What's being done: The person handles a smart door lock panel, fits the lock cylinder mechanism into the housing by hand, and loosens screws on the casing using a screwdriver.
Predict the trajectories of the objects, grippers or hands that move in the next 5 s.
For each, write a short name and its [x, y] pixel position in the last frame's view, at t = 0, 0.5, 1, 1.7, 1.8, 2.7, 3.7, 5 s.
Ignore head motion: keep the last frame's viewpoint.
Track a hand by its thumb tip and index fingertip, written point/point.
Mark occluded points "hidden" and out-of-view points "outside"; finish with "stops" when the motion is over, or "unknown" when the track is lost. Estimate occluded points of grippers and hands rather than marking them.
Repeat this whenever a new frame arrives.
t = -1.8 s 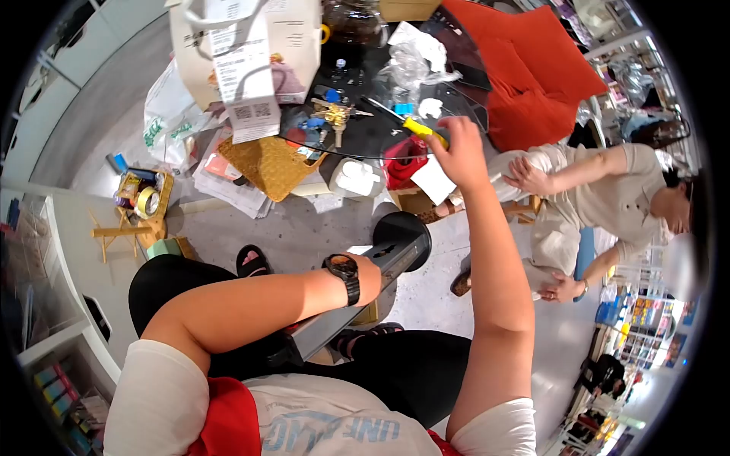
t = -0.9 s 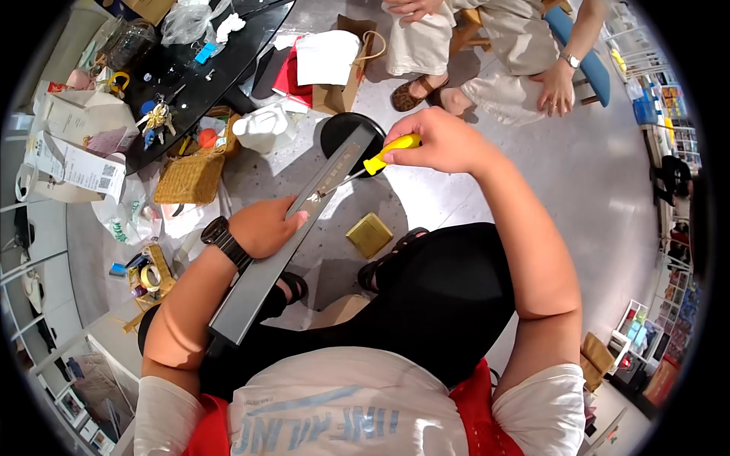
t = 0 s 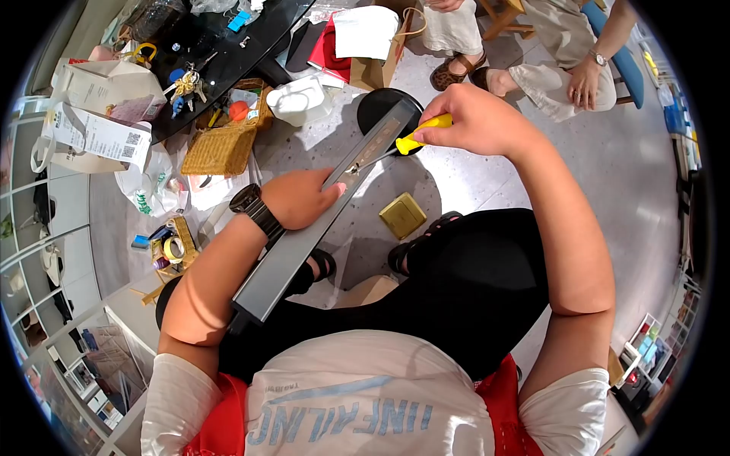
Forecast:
gray smart door lock on a round-base stand: [328, 203] [326, 208] [325, 211] [330, 217] [321, 227] [291, 235] [260, 190] [233, 183]
yellow-handled screwdriver: [406, 144] [387, 143] [388, 147] [403, 146] [406, 150] [357, 148] [355, 143] [358, 193]
left hand: [341, 187]/[328, 180] [344, 187]/[329, 179] [344, 190]/[328, 185] [350, 222]/[331, 175] [347, 222]/[329, 185] [343, 218]/[324, 177] [275, 202]/[279, 155] [272, 212]/[278, 177]
right hand: [425, 138]/[429, 131] [388, 121]/[425, 114] [394, 131]/[418, 118] [412, 149]/[432, 150] [421, 159]/[437, 169] [377, 146]/[351, 116] [370, 132]/[371, 123] [378, 198]/[387, 198]

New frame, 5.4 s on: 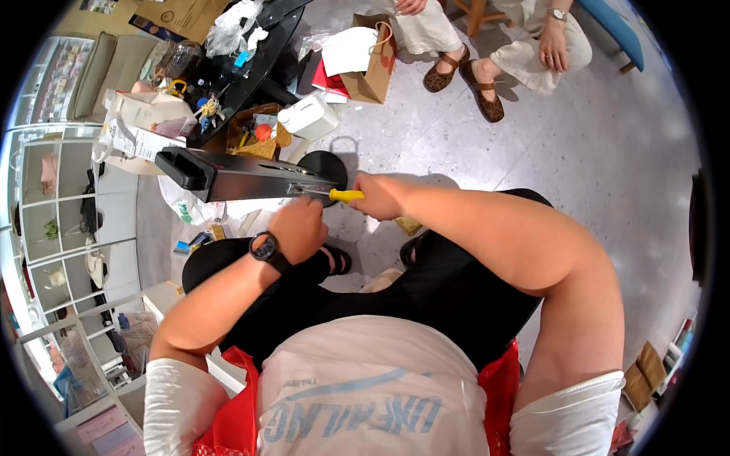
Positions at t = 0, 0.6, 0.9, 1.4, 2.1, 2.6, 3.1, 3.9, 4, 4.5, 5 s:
yellow-handled screwdriver: [335, 195] [330, 230] [331, 227] [340, 223] stops
left hand: [324, 216]/[323, 214] [328, 218]/[330, 218] [331, 214]/[331, 217] [338, 214]/[334, 206] [339, 210]/[343, 217] [338, 209]/[341, 219] [338, 217]/[339, 212] [346, 212]/[339, 205] [342, 211]/[336, 206] [341, 210]/[334, 203] [341, 211]/[334, 200]
right hand: [351, 204]/[360, 194] [330, 242]/[334, 246] [331, 245]/[338, 232] [343, 225]/[348, 232] [339, 232]/[350, 224] [337, 240]/[350, 230] [339, 237]/[348, 234] [340, 237]/[350, 234] [333, 239]/[340, 239] [338, 239]/[345, 238] [338, 237]/[348, 236]

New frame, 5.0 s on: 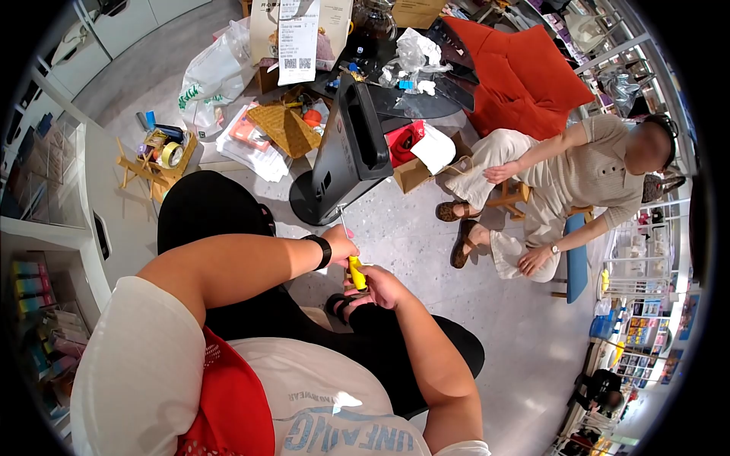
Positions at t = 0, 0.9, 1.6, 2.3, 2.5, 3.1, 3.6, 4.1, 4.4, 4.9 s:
yellow-handled screwdriver: [352, 261] [351, 256] [357, 281] [361, 265] [361, 264] [356, 274] [341, 265] [347, 258] [345, 252] [345, 250]
small metal screw: hidden [340, 210] [380, 237] [410, 102] [396, 89] hidden hidden hidden hidden hidden
left hand: [359, 252]/[350, 236] [360, 250]/[351, 237] [365, 274]/[369, 258] [363, 274]/[367, 257] [361, 273]/[365, 256] [365, 268]/[363, 250] [347, 253]/[342, 241] [345, 236]/[344, 235] [344, 237]/[342, 227] [346, 234]/[342, 225]
right hand: [353, 271]/[347, 272] [352, 275]/[350, 270] [391, 233]/[383, 231] [409, 99]/[415, 103] [395, 88]/[399, 89] [427, 102]/[424, 109] [343, 271]/[338, 274] [348, 272]/[346, 278] [346, 268]/[347, 278] [349, 269]/[343, 273]

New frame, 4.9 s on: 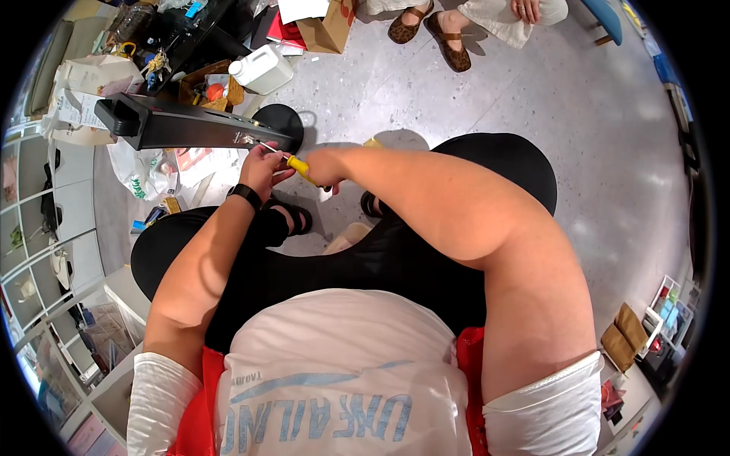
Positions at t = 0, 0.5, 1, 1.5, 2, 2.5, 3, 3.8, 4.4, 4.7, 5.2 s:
yellow-handled screwdriver: [294, 163] [293, 162] [300, 168] [300, 166] [307, 169] [307, 185] [299, 182] [309, 170] [298, 183] [290, 179] [291, 178]
left hand: [280, 151]/[275, 146] [287, 148]/[291, 160] [301, 157]/[301, 165] [304, 157]/[306, 163] [307, 153]/[307, 171] [309, 154]/[309, 168] [299, 160]/[300, 170] [303, 154]/[300, 160] [293, 163]/[290, 158] [284, 164]/[284, 171] [282, 163]/[278, 164]
right hand: [312, 177]/[314, 183] [305, 185]/[314, 181] [300, 185]/[310, 184] [303, 187]/[314, 180] [303, 188]/[308, 188] [286, 188]/[305, 190] [287, 183]/[299, 190] [303, 179]/[305, 176] [286, 189]/[294, 189] [293, 196]/[298, 192] [290, 196]/[294, 185]

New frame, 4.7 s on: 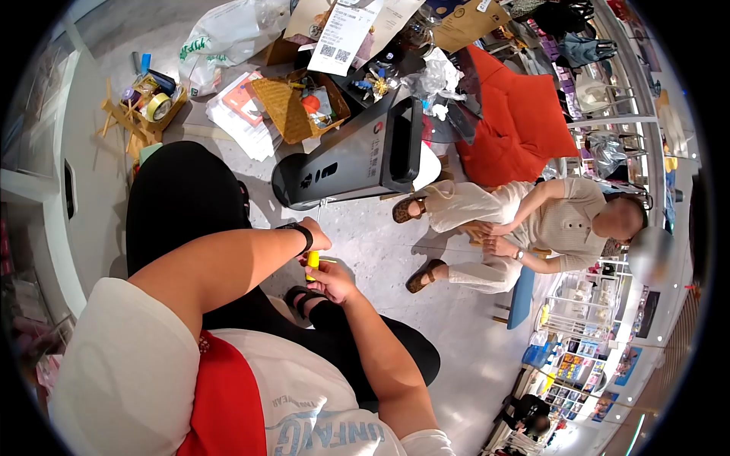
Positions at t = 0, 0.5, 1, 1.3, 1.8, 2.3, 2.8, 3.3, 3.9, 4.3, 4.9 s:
left hand: [327, 248]/[313, 244] [321, 242]/[308, 230] [322, 240]/[311, 228] [320, 238]/[311, 224] [325, 244]/[319, 230] [330, 244]/[322, 231] [331, 250]/[321, 234] [328, 247]/[322, 233] [333, 246]/[324, 241] [332, 249]/[323, 239] [329, 246]/[324, 232]
right hand: [308, 268]/[304, 263] [312, 270]/[307, 257] [308, 266]/[302, 256] [298, 266]/[299, 256] [300, 266]/[307, 256] [308, 266]/[316, 258] [314, 268]/[319, 256] [311, 270]/[315, 261] [313, 269]/[313, 260] [314, 274]/[319, 256] [310, 276]/[320, 253]

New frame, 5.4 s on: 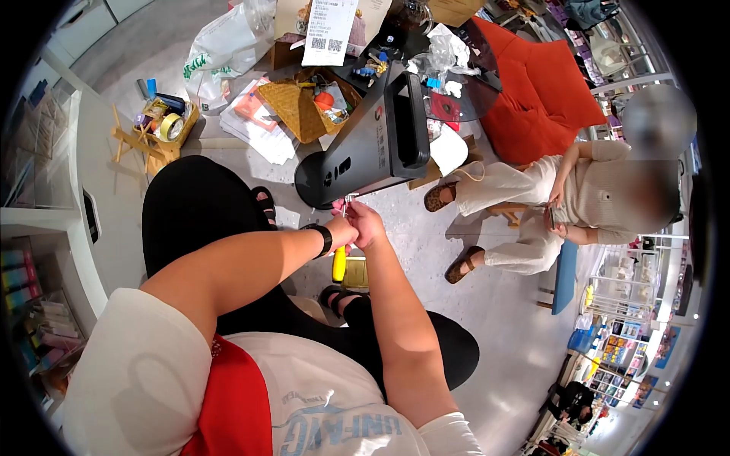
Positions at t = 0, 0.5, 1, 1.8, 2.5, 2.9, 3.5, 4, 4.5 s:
yellow-handled screwdriver: [341, 249] [339, 245] [331, 245] [352, 276] [353, 276] [332, 271] [341, 245] [343, 239] [340, 235]
small metal screw: [347, 201] [344, 200] [347, 203] [382, 140] [416, 82] hidden hidden hidden hidden
left hand: [354, 238]/[356, 235] [349, 236]/[349, 229] [338, 251]/[332, 248] [351, 287]/[341, 278] [345, 280]/[338, 271] [343, 264]/[338, 263] [349, 247]/[346, 249] [349, 243]/[343, 245] [348, 239]/[342, 244]
right hand: [352, 201]/[341, 201] [343, 202]/[338, 202] [346, 200]/[339, 199] [428, 157]/[428, 161] [416, 91]/[419, 87] [457, 148]/[456, 148] [329, 264]/[325, 260] [343, 260]/[335, 256] [341, 255]/[331, 252]

